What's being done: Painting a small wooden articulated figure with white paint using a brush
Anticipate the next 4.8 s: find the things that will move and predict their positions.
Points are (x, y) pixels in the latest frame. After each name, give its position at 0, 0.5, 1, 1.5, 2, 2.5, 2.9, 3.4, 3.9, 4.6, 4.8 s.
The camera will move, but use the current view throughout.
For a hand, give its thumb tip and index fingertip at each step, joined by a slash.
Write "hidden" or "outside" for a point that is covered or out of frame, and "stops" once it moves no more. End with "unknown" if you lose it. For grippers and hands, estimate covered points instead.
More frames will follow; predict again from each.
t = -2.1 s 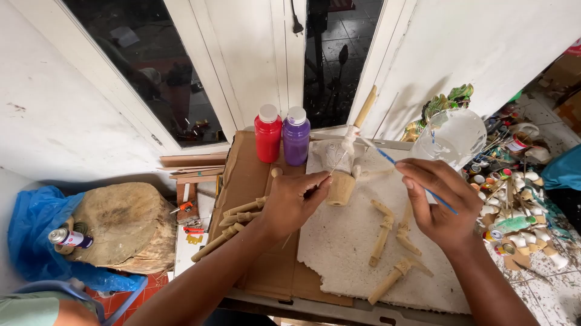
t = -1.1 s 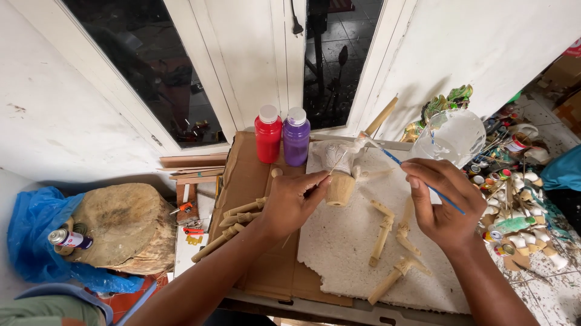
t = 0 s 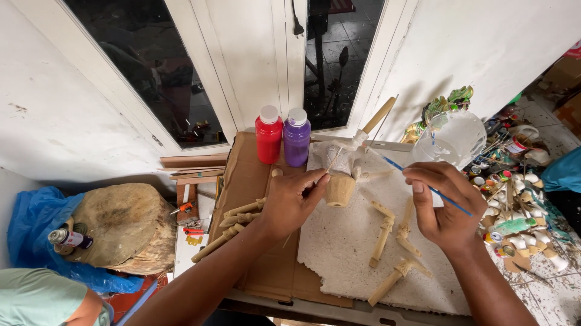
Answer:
blue-handled paintbrush: (418, 179) (411, 178) (416, 182) (411, 179) (413, 176) (414, 178) (407, 169) (512, 146) (484, 140) stops
wooden puppet arm on a thin stick: (365, 132) (362, 131) (365, 133) (363, 132) (365, 132) (356, 128) (355, 128) (349, 125) (366, 132) stops
right hand: (420, 181)/(407, 173) (413, 181)/(400, 173) (418, 182)/(405, 177) (412, 182)/(401, 175) (412, 178)/(403, 170) (414, 177)/(404, 171) (410, 174)/(402, 164) (524, 145)/(505, 146) (487, 131)/(490, 140) (473, 132)/(482, 146) (479, 130)/(489, 148)

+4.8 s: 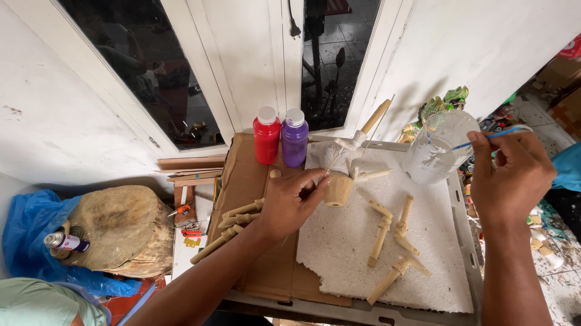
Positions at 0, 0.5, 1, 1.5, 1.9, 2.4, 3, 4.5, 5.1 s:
blue-handled paintbrush: (481, 139) (509, 154) (440, 167) (432, 169) (443, 159) (438, 158) (438, 158) (434, 162) (487, 157)
right hand: (475, 129)/(485, 147) (502, 144)/(494, 146) (434, 164)/(436, 162) (425, 169)/(426, 165) (438, 156)/(432, 149) (437, 154)/(426, 151) (436, 154)/(423, 153) (436, 159)/(422, 157) (496, 154)/(473, 158)

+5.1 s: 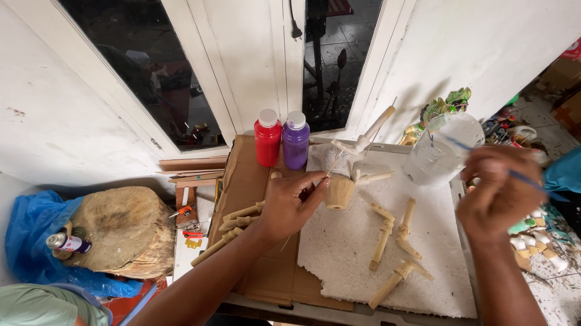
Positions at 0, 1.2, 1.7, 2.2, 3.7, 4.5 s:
blue-handled paintbrush: (490, 160) (500, 166) (442, 161) (440, 164) (449, 158) (440, 158)
right hand: (500, 157)/(476, 161) (499, 164)/(483, 160) (438, 158)/(433, 154) (439, 161)/(429, 159) (447, 154)/(437, 150) (437, 157)/(427, 153)

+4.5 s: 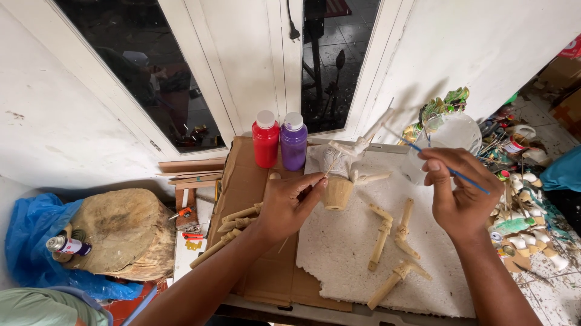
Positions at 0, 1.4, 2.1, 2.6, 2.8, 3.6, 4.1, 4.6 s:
blue-handled paintbrush: (436, 159) (447, 169) (423, 170) (436, 174) (447, 176) (436, 173) (457, 179) (449, 181)
wooden puppet arm on a thin stick: (366, 139) (369, 141) (367, 133) (368, 137) (366, 138) (368, 135) (377, 146) (378, 146)
left hand: (323, 185)/(327, 179) (325, 185)/(330, 173) (326, 187)/(332, 176) (328, 187)/(335, 177) (328, 187)/(335, 178) (325, 185)/(334, 174) (326, 182)/(331, 172) (320, 176)/(324, 168)
right hand: (433, 158)/(423, 154) (455, 167)/(436, 166) (426, 174)/(414, 164) (437, 175)/(423, 165) (451, 173)/(432, 171) (439, 173)/(424, 166) (462, 174)/(442, 173) (448, 177)/(433, 171)

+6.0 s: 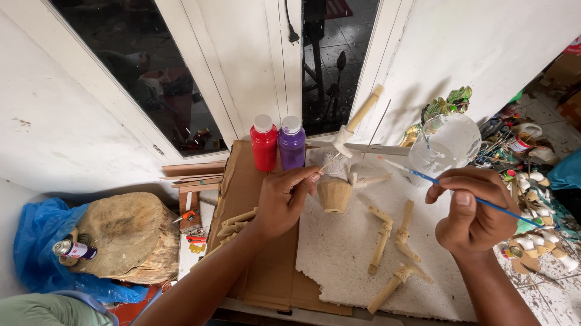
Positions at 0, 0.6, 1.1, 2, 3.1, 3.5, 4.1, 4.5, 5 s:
blue-handled paintbrush: (458, 192) (423, 175) (435, 177) (452, 186) (445, 184) (445, 177) (442, 182) (436, 182) (442, 186)
wooden puppet arm on a thin stick: (350, 129) (356, 135) (364, 139) (373, 158) (376, 152) (377, 152) (373, 150) stops
right hand: (465, 188)/(445, 183) (425, 178)/(417, 172) (436, 177)/(427, 172) (450, 180)/(437, 179) (442, 177)/(428, 173) (441, 170)/(424, 167) (438, 178)/(424, 176) (432, 177)/(418, 170) (440, 183)/(425, 175)

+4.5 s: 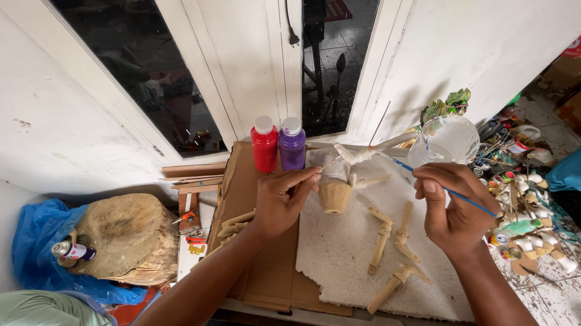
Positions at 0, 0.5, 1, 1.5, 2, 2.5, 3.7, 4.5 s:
blue-handled paintbrush: (436, 183) (441, 187) (440, 190) (442, 188) (440, 187) (433, 190) (467, 148) (506, 163)
wooden puppet arm on a thin stick: (373, 149) (374, 150) (371, 149) (372, 149) (370, 149) (367, 147) (361, 140) (359, 141)
left hand: (315, 179)/(318, 167) (314, 179)/(318, 168) (311, 178)/(318, 168) (311, 179)/(319, 169) (312, 179)/(321, 169) (313, 181)/(322, 170) (314, 181)/(322, 173) (317, 182)/(325, 180)
right hand: (432, 178)/(418, 171) (439, 183)/(425, 176) (438, 184)/(421, 180) (441, 185)/(426, 181) (442, 187)/(426, 180) (435, 190)/(420, 182) (466, 140)/(468, 144) (519, 161)/(504, 154)

